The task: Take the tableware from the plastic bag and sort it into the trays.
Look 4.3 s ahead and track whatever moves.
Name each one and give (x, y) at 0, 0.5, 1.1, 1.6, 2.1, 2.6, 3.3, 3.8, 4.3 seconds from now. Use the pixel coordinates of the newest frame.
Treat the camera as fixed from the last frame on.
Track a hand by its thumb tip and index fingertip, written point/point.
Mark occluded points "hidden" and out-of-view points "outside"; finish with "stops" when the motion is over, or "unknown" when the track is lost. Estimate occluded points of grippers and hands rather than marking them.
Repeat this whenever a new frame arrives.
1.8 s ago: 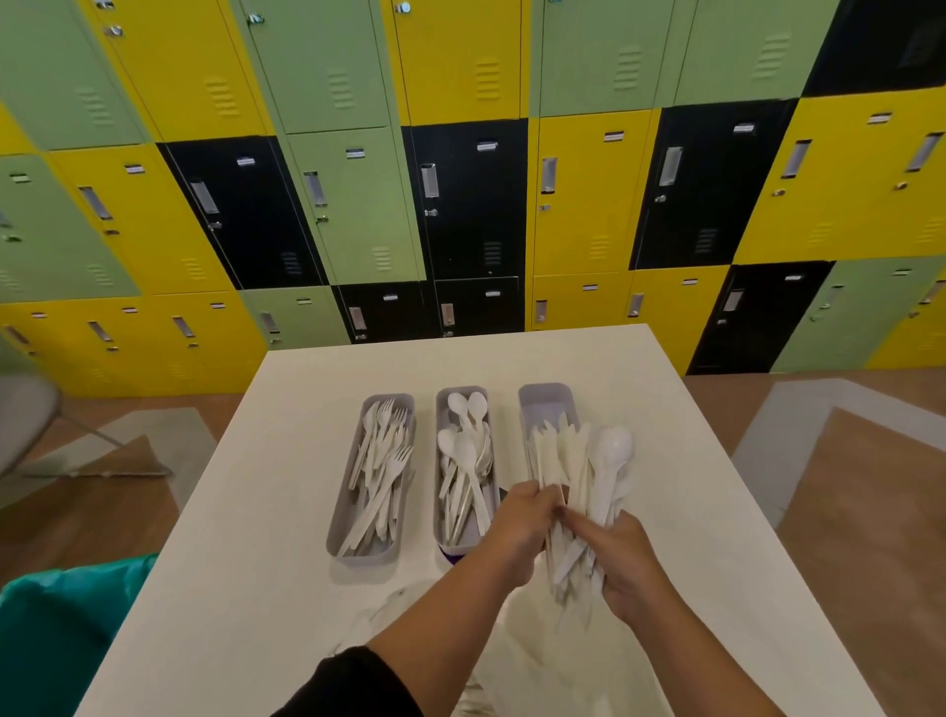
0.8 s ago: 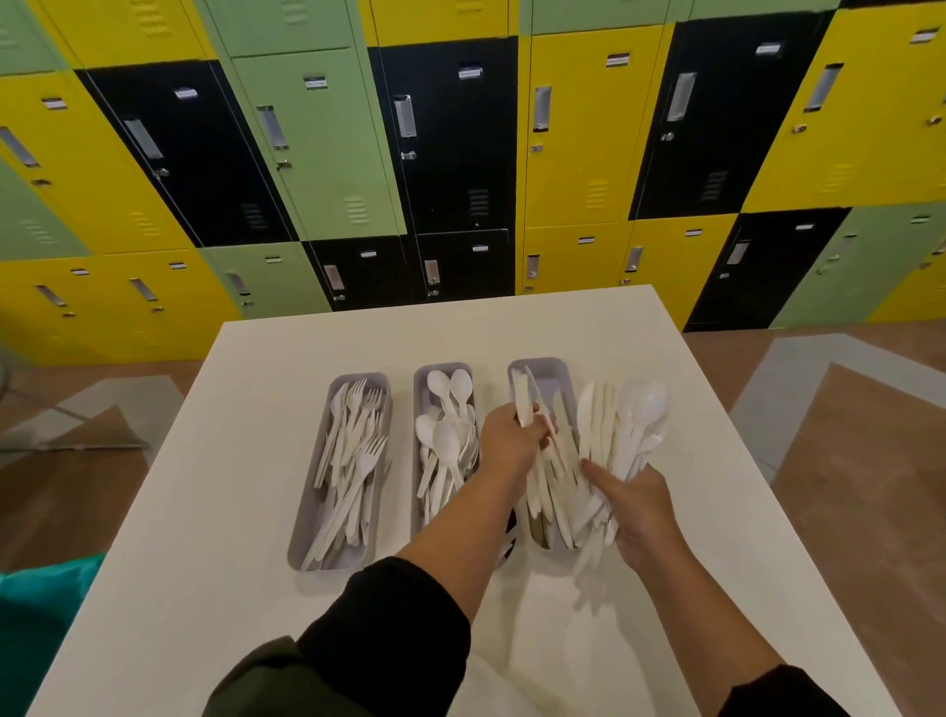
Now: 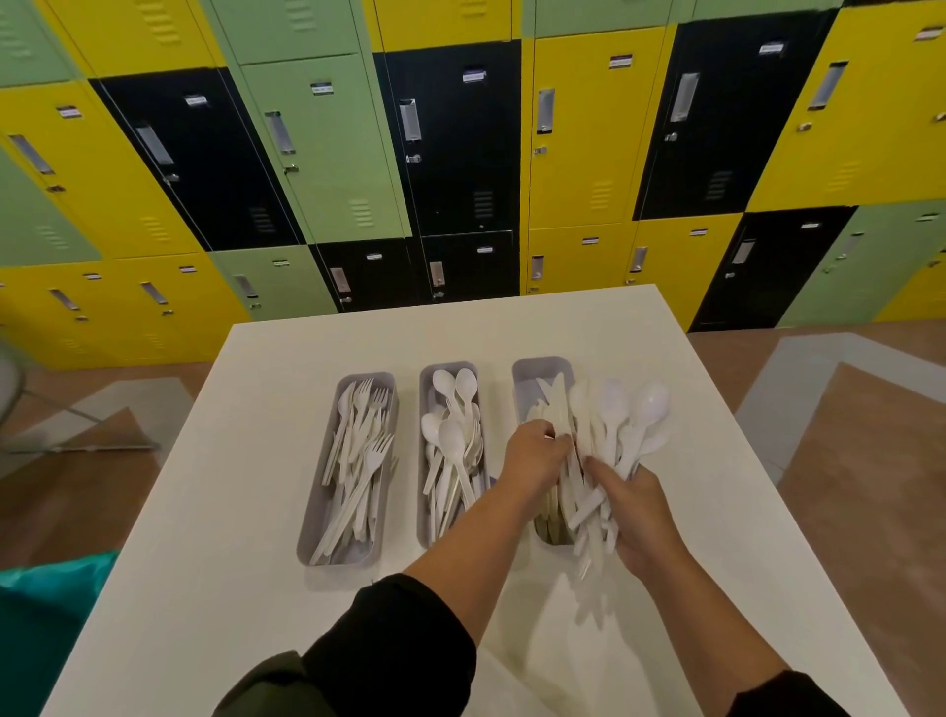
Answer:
bunch of white plastic cutlery: (613, 451) (624, 455) (628, 456) (616, 469) (616, 472) (637, 473) (580, 506) (552, 528) (559, 519)
left hand: (569, 436)/(567, 449) (574, 427)/(574, 433) (596, 422)/(595, 449) (578, 434)/(577, 465) (578, 444)/(570, 435) (554, 417)/(546, 418) (549, 483)/(551, 493) (429, 436)/(443, 439) (450, 448)/(439, 418)
right hand: (588, 460)/(579, 447) (590, 455)/(585, 452) (615, 449)/(591, 459) (589, 459)/(575, 451) (587, 472)/(573, 469) (611, 471)/(595, 461) (546, 498)/(537, 481) (515, 521)/(505, 522) (524, 509)/(518, 503)

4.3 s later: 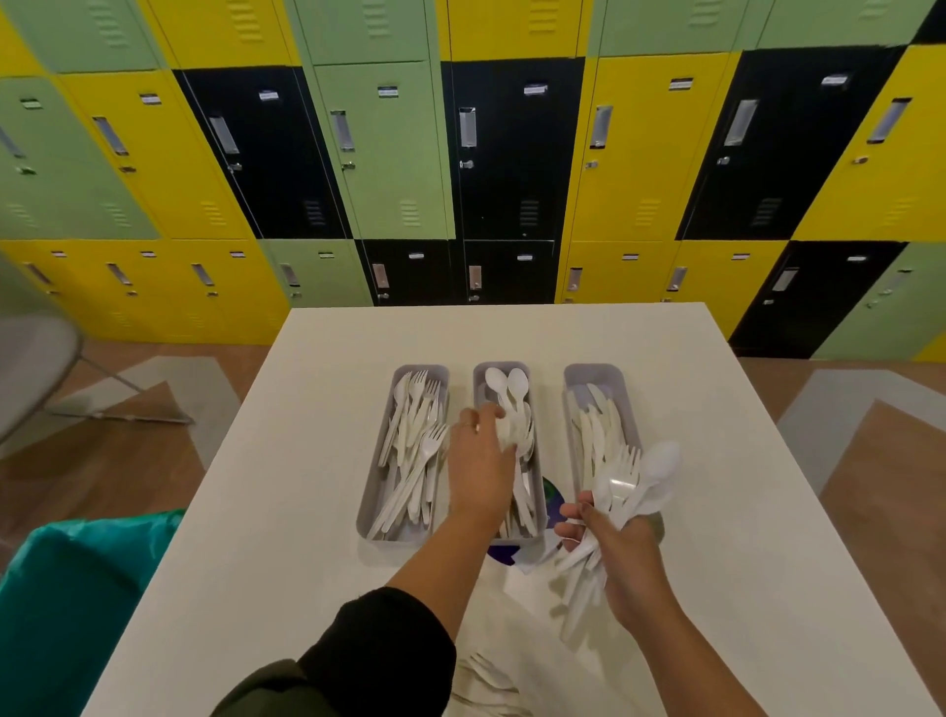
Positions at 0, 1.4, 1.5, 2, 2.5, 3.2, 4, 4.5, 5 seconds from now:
bunch of white plastic cutlery: (618, 517) (611, 520) (605, 518) (583, 508) (581, 505) (595, 506) (569, 484) (503, 464) (482, 469)
white plastic fork: hidden hidden hidden (338, 425) (338, 425) (338, 425) (347, 445) (352, 456) (369, 383)
left hand: (509, 441)/(501, 411) (409, 367)/(429, 364) (397, 379)/(412, 372) (444, 455)/(440, 452) (448, 439)/(443, 435) (511, 410)/(485, 395) (377, 390)/(388, 388) (336, 443)/(352, 422) (384, 374)/(378, 387)
right hand: (582, 505)/(578, 498) (579, 512)/(571, 504) (573, 510)/(564, 503) (551, 506)/(542, 499) (548, 507)/(539, 500) (562, 505)/(551, 498) (536, 493)/(521, 491) (479, 469)/(468, 457) (456, 470)/(449, 451)

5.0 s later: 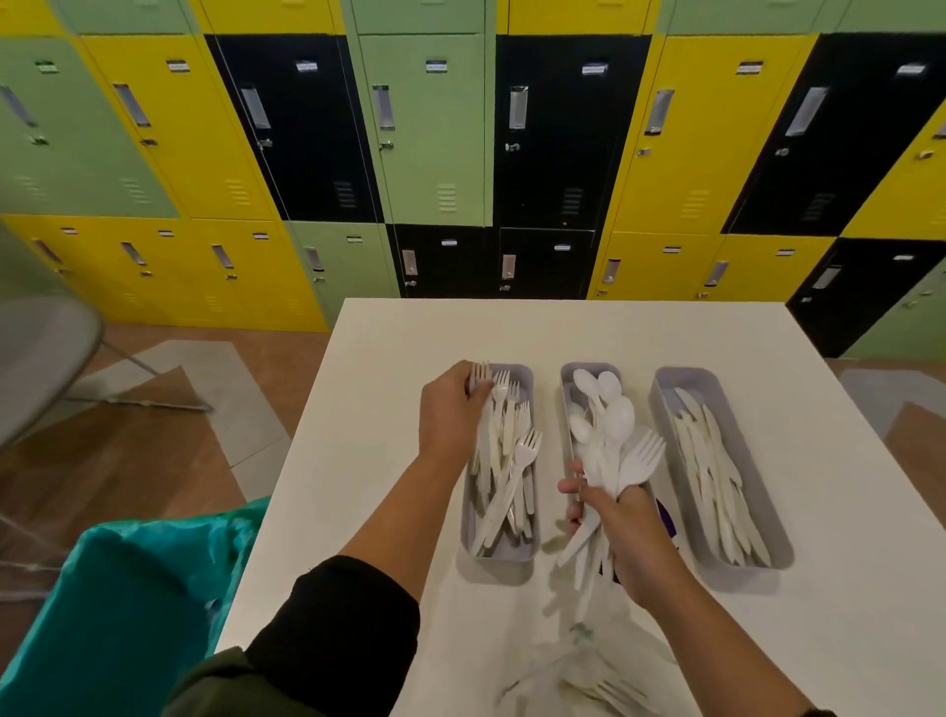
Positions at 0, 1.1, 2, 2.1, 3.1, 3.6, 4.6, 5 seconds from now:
bunch of white plastic cutlery: (608, 485) (675, 561) (743, 510) (730, 514) (658, 515) (666, 519) (714, 519) (663, 481)
left hand: (485, 376)/(480, 391) (644, 447)/(656, 464) (647, 428)/(629, 416) (703, 451)/(688, 467) (512, 437)/(504, 458) (644, 467)/(672, 481) (665, 463)/(655, 495) (642, 496)/(651, 519)
right hand: (577, 486)/(568, 464) (635, 527)/(614, 517) (707, 502)/(697, 494) (701, 500)/(678, 495) (641, 502)/(620, 504) (648, 484)/(630, 491) (688, 493)/(672, 471) (643, 468)/(623, 452)

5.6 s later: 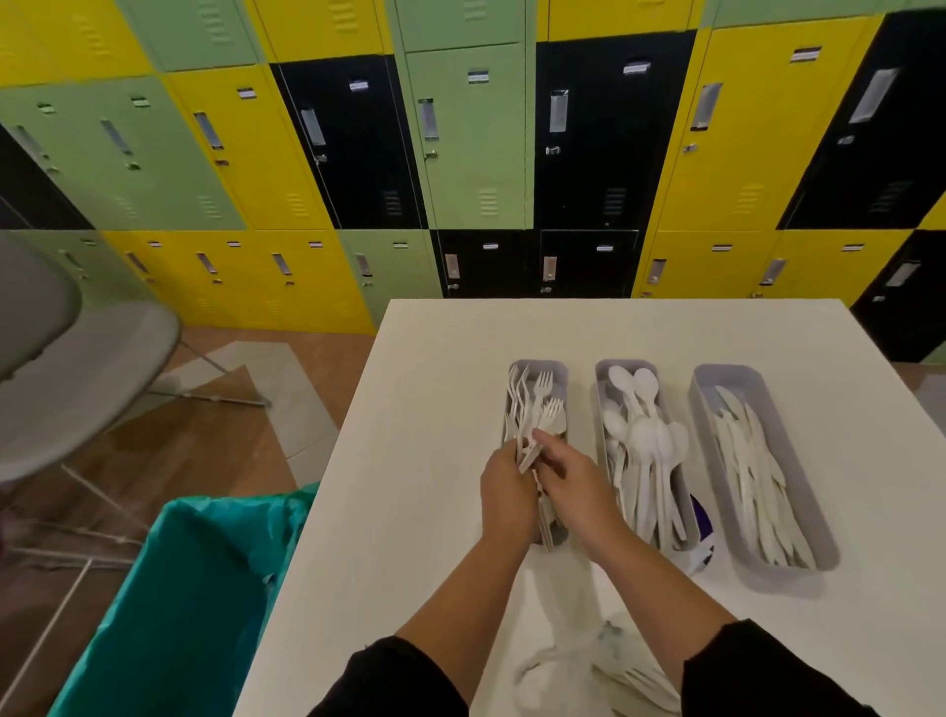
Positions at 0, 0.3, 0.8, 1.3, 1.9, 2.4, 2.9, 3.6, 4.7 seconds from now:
translucent plastic bag: (599, 673) (599, 673) (599, 673) outside (627, 697) (622, 676) (626, 678) (637, 677) (643, 675)
bunch of white plastic cutlery, mostly knives: (639, 687) (639, 687) (639, 687) (639, 687) (639, 687) (639, 687) (639, 687) (653, 678) (659, 683)
left hand: (526, 459)/(550, 455) (510, 455)/(519, 441) (552, 468)/(559, 464) (682, 696)/(660, 699) (601, 704)/(633, 686) outside/(598, 602) outside/(584, 600) (638, 689)/(639, 651) outside/(634, 620)
right hand: (540, 461)/(530, 429) (540, 475)/(525, 443) (584, 507)/(559, 481) (674, 693)/(670, 688) outside/(638, 689) outside/(669, 633) outside/(653, 627) outside/(663, 676) outside/(670, 609)

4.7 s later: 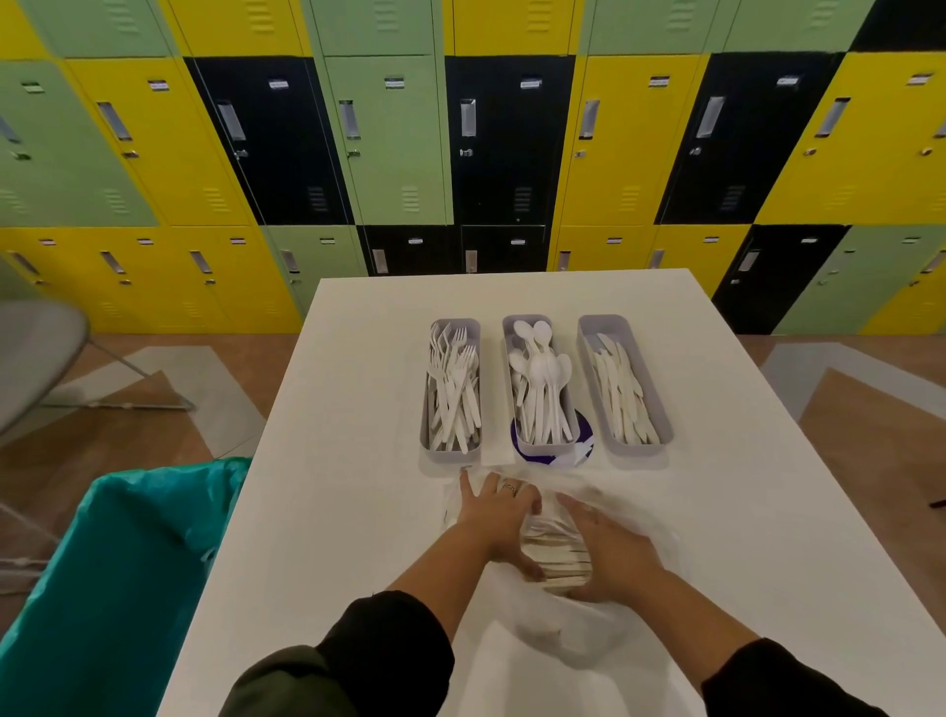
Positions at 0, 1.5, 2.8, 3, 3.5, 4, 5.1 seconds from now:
translucent plastic bag: (559, 584) (549, 568) (571, 566) stops
bunch of white plastic cutlery, mostly knives: (556, 550) (567, 539) (681, 398) (700, 382) (711, 355) (698, 350) (701, 347)
left hand: (541, 573)/(534, 502) (496, 561)/(522, 486) (661, 431)/(663, 442) (670, 414)/(648, 415) (655, 397)/(656, 416) (625, 380)/(635, 385) (650, 389)/(655, 390)
right hand: (541, 583)/(559, 485) (571, 548)/(574, 502) (648, 396)/(627, 399) (656, 389)/(652, 387) (659, 376)/(665, 360) (653, 362)/(656, 357) (655, 370)/(652, 358)

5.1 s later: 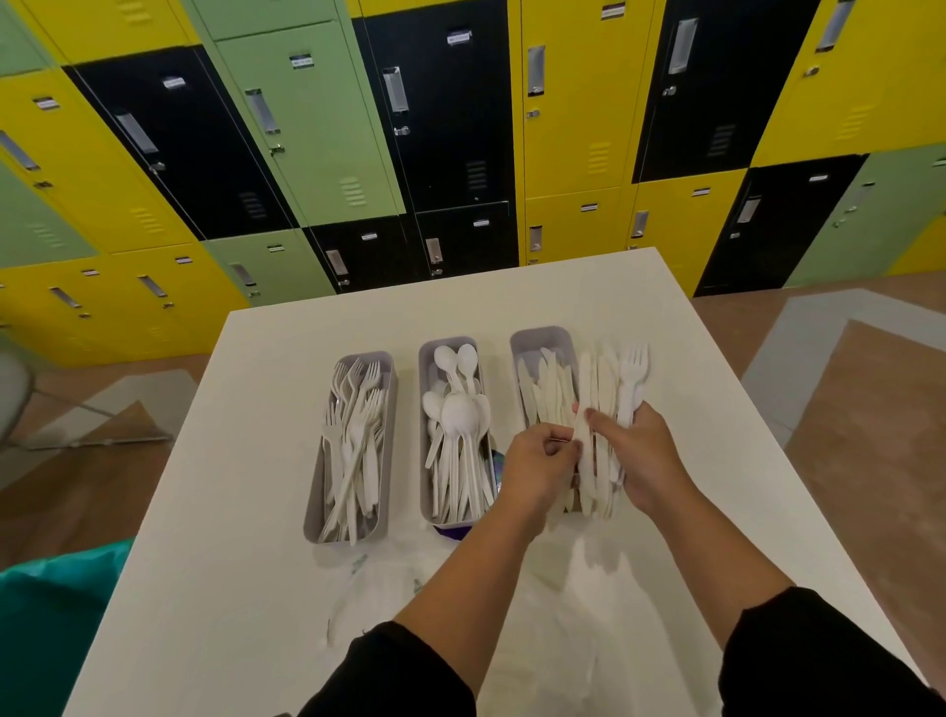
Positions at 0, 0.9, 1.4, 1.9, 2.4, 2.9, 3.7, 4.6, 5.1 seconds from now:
bunch of white plastic cutlery, mostly knives: (606, 421) (605, 411) (616, 410) (621, 406) (619, 409) (557, 418) (514, 425) (477, 421) (501, 410)
left hand: (580, 441)/(586, 442) (586, 419)/(587, 424) (593, 420)/(592, 415) (587, 396)/(568, 381) (565, 415)/(577, 416) (525, 394)/(530, 393) (501, 447)/(510, 474) (432, 443)/(450, 449) (429, 434)/(454, 447)
right hand: (587, 412)/(587, 393) (585, 401)/(582, 390) (593, 401)/(597, 392) (602, 399)/(588, 390) (599, 407)/(591, 391) (539, 432)/(527, 423) (502, 424)/(486, 395) (456, 422)/(440, 416) (461, 417)/(459, 419)

